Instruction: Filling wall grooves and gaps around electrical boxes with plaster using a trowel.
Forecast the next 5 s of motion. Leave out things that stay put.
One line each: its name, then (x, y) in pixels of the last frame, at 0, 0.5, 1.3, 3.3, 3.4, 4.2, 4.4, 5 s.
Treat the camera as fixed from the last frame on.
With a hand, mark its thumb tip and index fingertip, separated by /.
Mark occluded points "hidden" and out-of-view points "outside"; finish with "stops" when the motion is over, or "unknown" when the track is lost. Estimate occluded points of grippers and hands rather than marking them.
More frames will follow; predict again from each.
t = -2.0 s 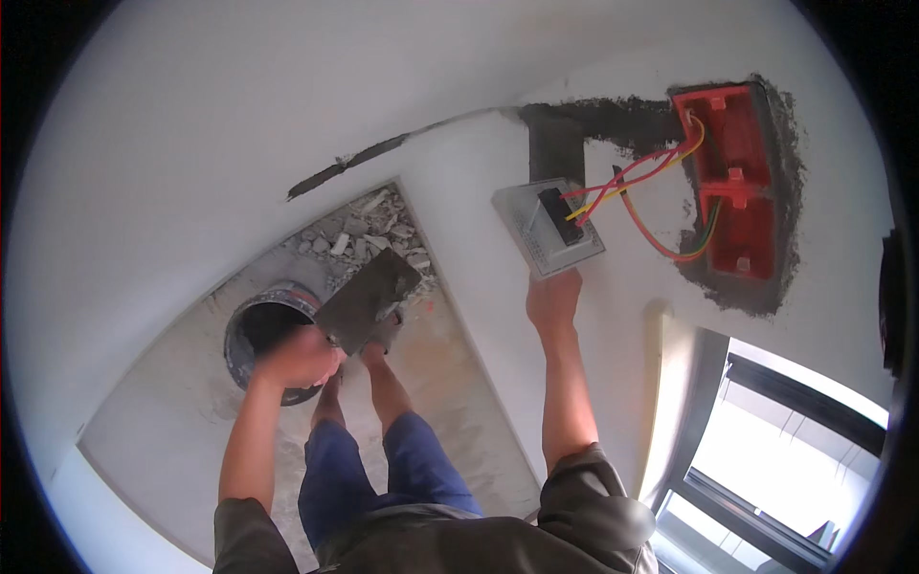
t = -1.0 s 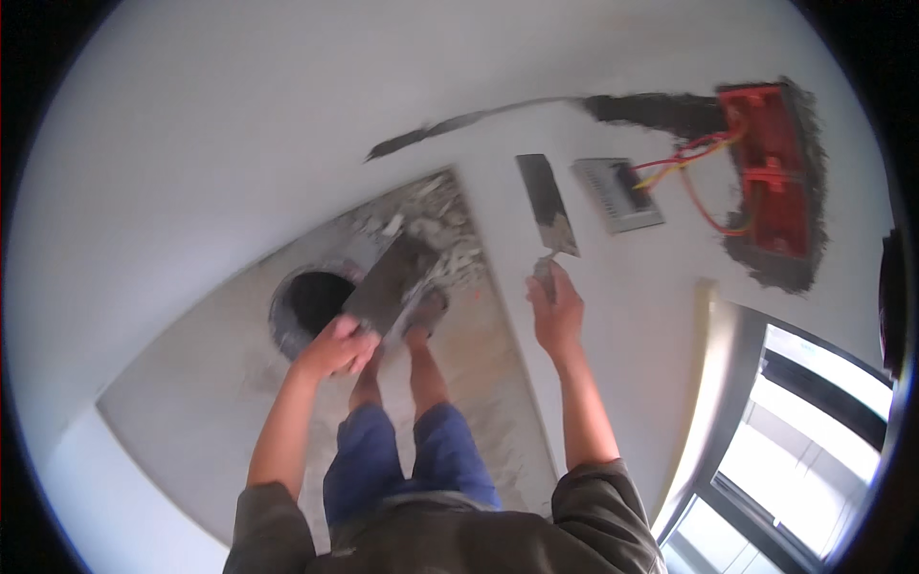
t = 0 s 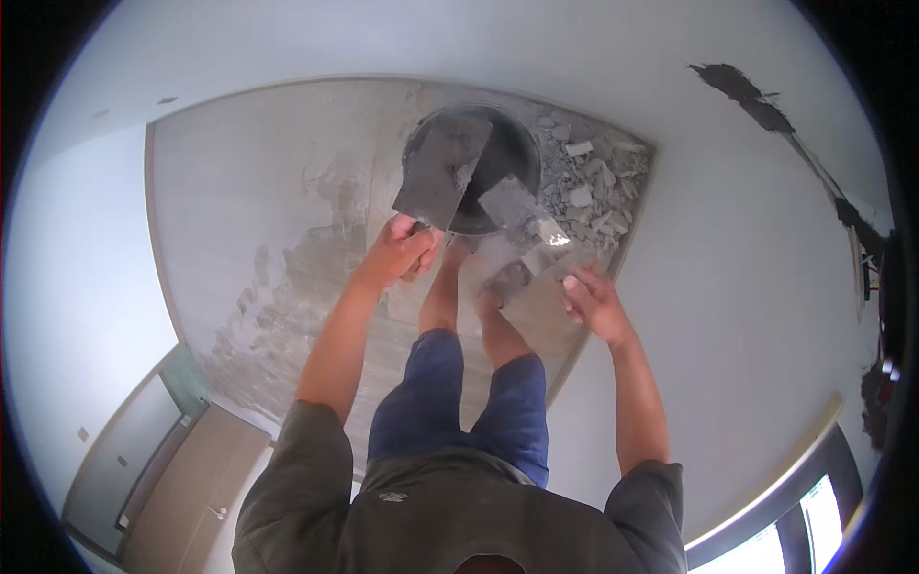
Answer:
wooden-handled rectangular trowel: (442, 172) (392, 188) (443, 222) (421, 261) (421, 264) (412, 265) (412, 259) (430, 193)
narrow metal trowel with pale heel: (526, 227) (484, 249) (533, 261) hidden hidden (465, 177) (466, 176) (489, 213)
left hand: (437, 235)/(435, 243) (437, 236)/(438, 221) (381, 234)/(396, 222) (421, 300)/(420, 302) (423, 304)/(422, 305) (420, 302)/(418, 309) (416, 299)/(415, 309) (433, 248)/(427, 251)
right hand: (567, 280)/(556, 286) (517, 318)/(523, 300) (588, 328)/(587, 303) (513, 179)/(515, 180) (511, 183)/(513, 184) (480, 182)/(483, 177) (486, 178)/(494, 173) (503, 267)/(511, 245)

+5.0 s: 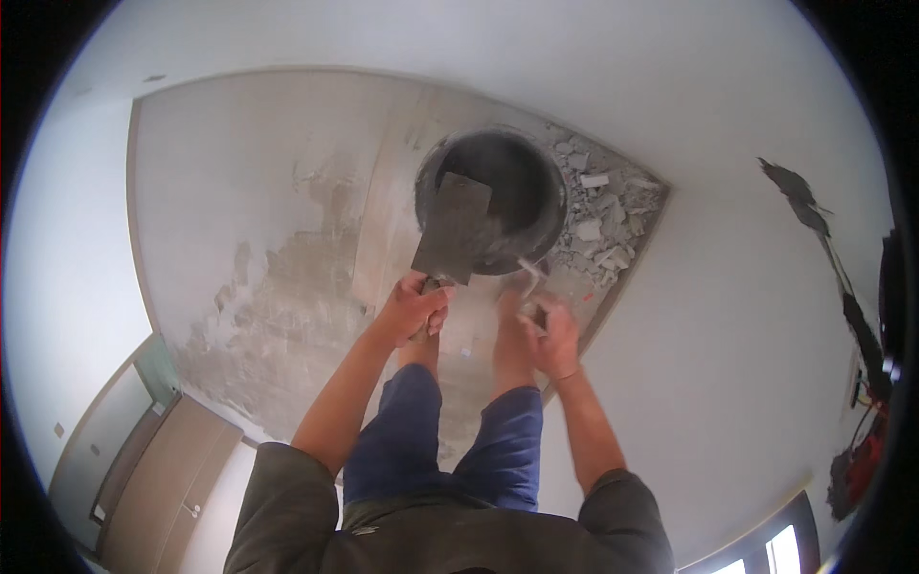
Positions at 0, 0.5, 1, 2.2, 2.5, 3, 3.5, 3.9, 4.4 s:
wooden-handled rectangular trowel: (452, 230) (488, 247) (421, 241) (606, 211) (586, 172) (575, 225) (650, 260) (680, 280) (695, 248)
narrow metal trowel with pale heel: (513, 258) (514, 261) (493, 283) (659, 429) (642, 427) (634, 381) (646, 400) (657, 392) (691, 303)
left hand: (450, 292)/(443, 294) (479, 335)/(469, 336) (410, 332)/(392, 341) (588, 388)/(615, 365) (606, 347)/(653, 333) (579, 381)/(624, 364) (585, 423)/(624, 408) (609, 438)/(637, 413) (653, 319)/(652, 321)
right hand: (521, 317)/(534, 296) (530, 314)/(543, 306) (533, 375)/(527, 361) (633, 501)/(661, 505) (643, 492)/(667, 497) (636, 458)/(657, 460) (646, 459)/(662, 465) (652, 449)/(670, 449) (678, 349)/(693, 343)

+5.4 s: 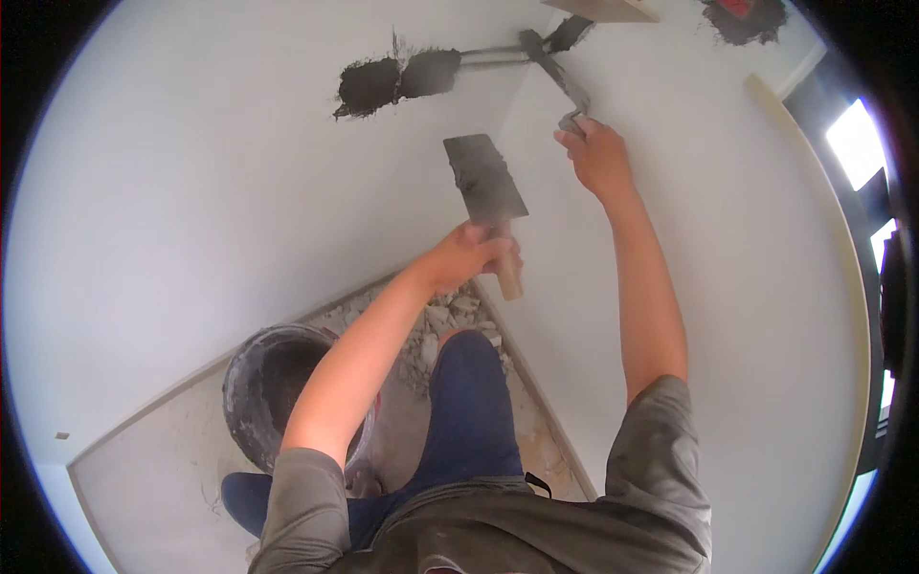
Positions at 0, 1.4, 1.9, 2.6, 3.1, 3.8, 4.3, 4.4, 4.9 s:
wooden-handled rectangular trowel: (484, 179) (516, 108) (520, 144) (525, 142) (528, 156) (535, 143) (528, 149) (525, 151) (524, 143)
narrow metal trowel with pale heel: (554, 70) (554, 73) (554, 90) (553, 99) (560, 69) (574, 112) (577, 75) (572, 77) (558, 111)
left hand: (507, 242)/(506, 238) (549, 166)/(548, 174) (567, 186)/(564, 188) (558, 186)/(554, 186) (555, 200)/(554, 195) (567, 187)/(566, 189) (564, 191)/(559, 191) (562, 192)/(558, 193) (569, 195)/(566, 183)
right hand: (557, 133)/(567, 137) (555, 145)/(555, 152) (569, 162)/(571, 159) (608, 184)/(594, 163) (592, 124)/(587, 98) (597, 205)/(602, 177) (592, 156)/(590, 150) (596, 162)/(591, 156) (585, 202)/(587, 177)

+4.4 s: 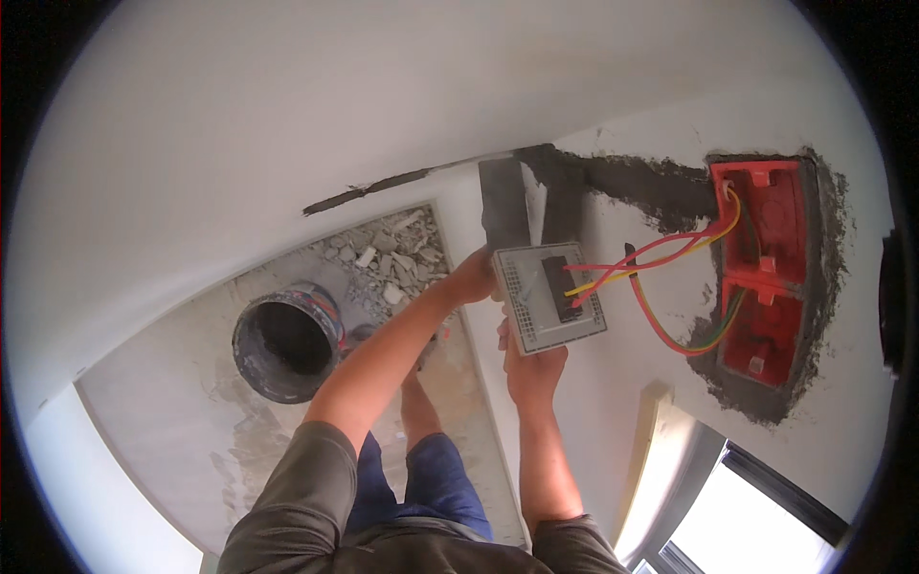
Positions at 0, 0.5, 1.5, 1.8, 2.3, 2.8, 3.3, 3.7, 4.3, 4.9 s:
narrow metal trowel with pale heel: (563, 199) (545, 196) (543, 200) (552, 195) (583, 209) (583, 196) (568, 197) (620, 227) (644, 240) (635, 235)
right hand: (513, 324)/(514, 316) (511, 311)/(529, 283) (527, 318)/(533, 296) (524, 321)/(536, 297) (545, 334)/(553, 306) (528, 311)/(548, 291) (549, 314)/(550, 299) (561, 337)/(561, 325) (583, 344)/(598, 314) (585, 346)/(599, 313)

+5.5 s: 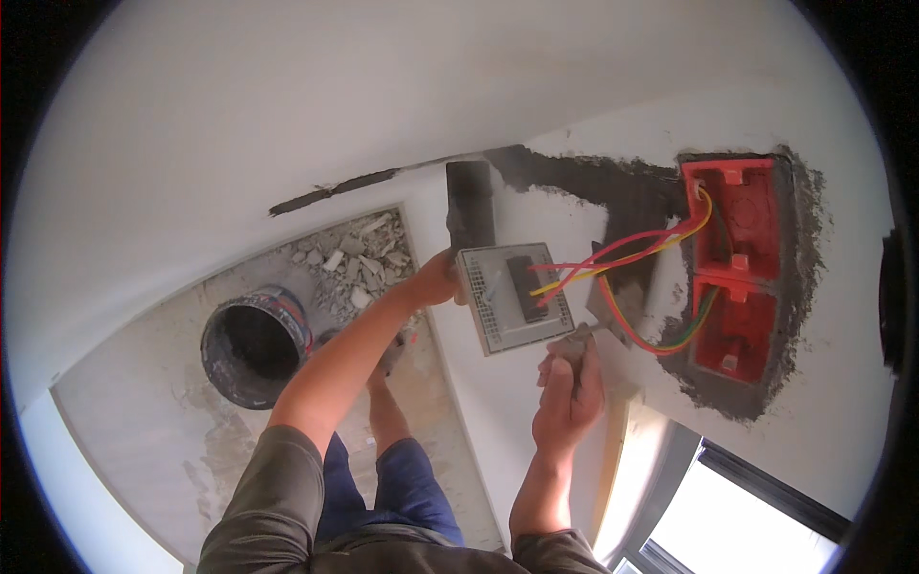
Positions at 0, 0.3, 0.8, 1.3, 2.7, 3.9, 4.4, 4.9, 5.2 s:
wooden-handled rectangular trowel: (470, 205) (472, 205) (471, 204) (471, 203) (450, 224) (298, 387) (179, 376) (190, 375) (216, 387)
narrow metal trowel with pale heel: (630, 258) (577, 226) (521, 198) (522, 195) (475, 326) (349, 447) (342, 376) (452, 240) (447, 205)
left hand: (470, 270)/(477, 257) (472, 269)/(479, 261) (473, 271)/(481, 263) (474, 270)/(482, 264) (441, 297)/(451, 285) (236, 408)/(249, 396) (177, 415)/(186, 396) (195, 423)/(194, 403) (226, 439)/(227, 420)
right hand: (562, 357)/(577, 327) (538, 343)/(553, 318) (503, 329)/(504, 306) (491, 310)/(505, 287) (479, 399)/(490, 377) (388, 490)/(392, 462) (344, 456)/(361, 433) (444, 328)/(455, 310) (453, 296)/(461, 284)

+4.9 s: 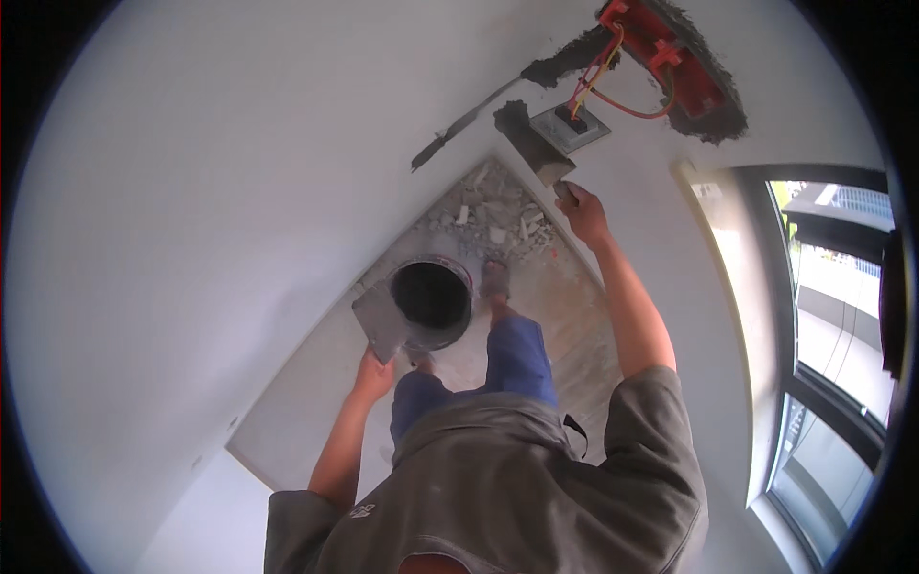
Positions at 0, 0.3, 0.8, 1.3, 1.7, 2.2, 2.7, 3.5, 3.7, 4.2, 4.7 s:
wooden-handled rectangular trowel: (381, 319) (406, 315) (403, 318) (398, 320) (395, 322) (398, 319) (393, 323) (397, 330) (396, 334) stops
narrow metal trowel with pale heel: (533, 142) (518, 124) (516, 114) (516, 99) (526, 104) (536, 93) (522, 75) (539, 81) (543, 92) (559, 107) (548, 136)
gray wired switch plate: (572, 128) (572, 128) (572, 128) (562, 109) (574, 132) (570, 123) (535, 99) (556, 118) (566, 138) (581, 143) (562, 107)
left hand: (393, 355)/(389, 340) (423, 352)/(420, 339) (425, 354)/(425, 344) (423, 355)/(422, 343) (417, 355)/(418, 347) (422, 351)/(422, 343) (420, 355)/(420, 345) (420, 363)/(421, 353) (418, 367)/(419, 357) (418, 376)/(417, 367) (412, 379)/(412, 372)
right hand: (558, 202)/(560, 189) (555, 180)/(557, 172) (549, 164)/(548, 156) (549, 135)/(551, 126) (574, 148)/(571, 142) (584, 118)/(580, 121) (568, 77)/(563, 87) (603, 106)/(588, 103) (612, 133)/(594, 129) (620, 160)/(603, 148) (592, 148)/(575, 149)

